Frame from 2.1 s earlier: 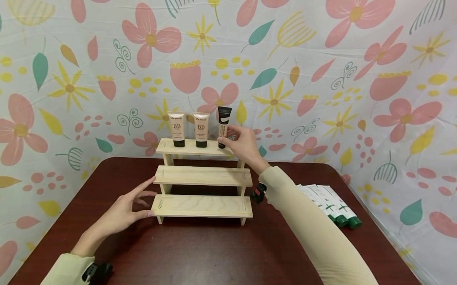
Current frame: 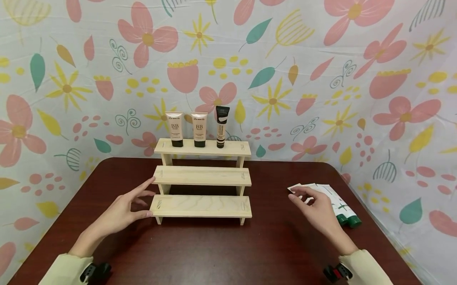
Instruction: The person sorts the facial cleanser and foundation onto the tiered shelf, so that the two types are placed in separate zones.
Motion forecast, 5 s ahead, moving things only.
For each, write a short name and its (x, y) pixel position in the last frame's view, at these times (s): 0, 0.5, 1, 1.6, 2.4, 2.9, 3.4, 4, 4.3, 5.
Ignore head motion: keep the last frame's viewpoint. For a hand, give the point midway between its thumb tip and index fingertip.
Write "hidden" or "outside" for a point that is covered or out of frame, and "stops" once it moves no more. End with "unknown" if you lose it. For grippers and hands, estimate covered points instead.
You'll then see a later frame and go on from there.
white cleanser tube with green cap: (296, 189) (296, 189) (296, 189) (308, 203) (290, 220) (288, 218) (286, 221) (285, 219) (286, 218) (281, 211)
right hand: (297, 194) (313, 199) (322, 202) (320, 204) (301, 216) (297, 220) (296, 223) (296, 222) (296, 220) (294, 210)

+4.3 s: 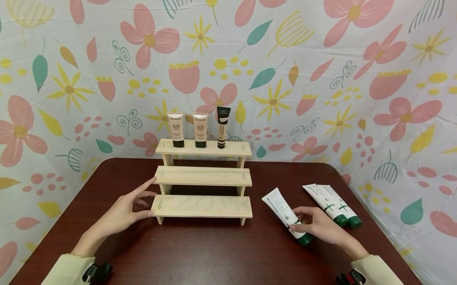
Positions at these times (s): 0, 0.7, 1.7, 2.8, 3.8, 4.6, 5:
white cleanser tube with green cap: (286, 215) (283, 205) (259, 187) (220, 162) (183, 152) (175, 153) (174, 154)
right hand: (297, 220) (295, 210) (268, 194) (228, 169) (190, 158) (181, 158) (181, 159)

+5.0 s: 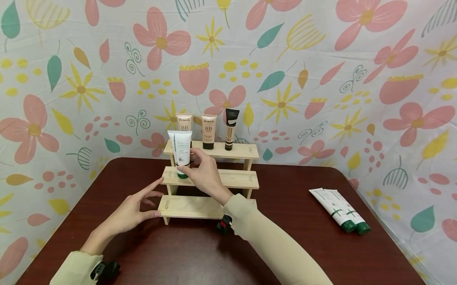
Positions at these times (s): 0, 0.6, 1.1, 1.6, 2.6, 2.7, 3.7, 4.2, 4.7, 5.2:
right hand: (189, 160) (188, 160) (190, 159) (207, 162) (253, 178) (257, 178) (312, 189) (330, 196) (337, 205) (332, 205)

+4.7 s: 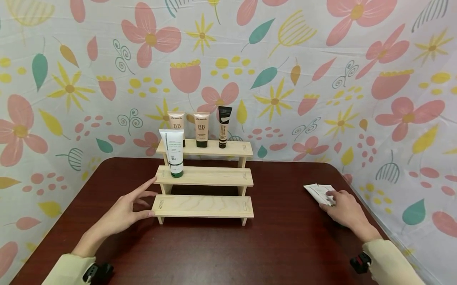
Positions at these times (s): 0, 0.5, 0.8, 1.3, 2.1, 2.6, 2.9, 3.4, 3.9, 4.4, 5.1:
white cleanser tube with green cap: (321, 198) (318, 202) (305, 213) (302, 217) (288, 218) (289, 219) (288, 219) (287, 219) (287, 222) (287, 220) (287, 202)
right hand: (331, 200) (326, 201) (311, 206) (308, 211) (300, 215) (299, 222) (299, 223) (298, 223) (299, 226) (301, 223) (295, 203)

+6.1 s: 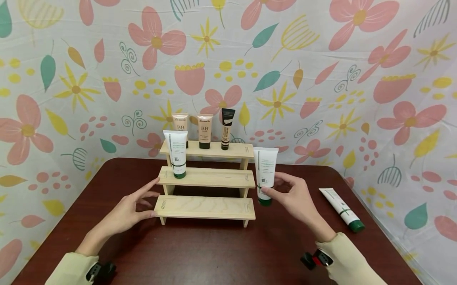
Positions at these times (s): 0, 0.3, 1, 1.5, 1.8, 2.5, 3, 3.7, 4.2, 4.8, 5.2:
white cleanser tube with green cap: (265, 176) (253, 173) (230, 161) (217, 156) (211, 157) (206, 156) stops
right hand: (272, 182) (259, 178) (236, 168) (222, 162) (216, 162) (211, 162) (211, 161) (214, 162) (259, 174) (337, 194) (354, 203)

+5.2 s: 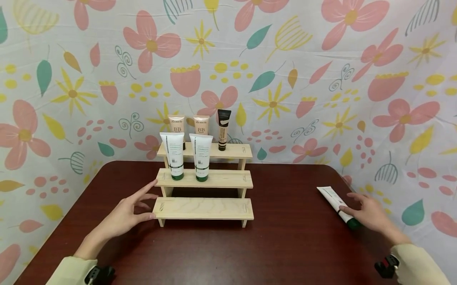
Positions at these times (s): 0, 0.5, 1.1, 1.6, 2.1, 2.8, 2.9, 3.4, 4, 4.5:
white cleanser tube with green cap: (338, 207) (332, 207) (323, 211) (316, 212) (302, 215) (289, 192) (286, 190) (271, 181) (252, 164) (236, 156)
right hand: (351, 201) (342, 204) (332, 214) (323, 213) (311, 218) (300, 196) (297, 194) (280, 187) (261, 173) (244, 165)

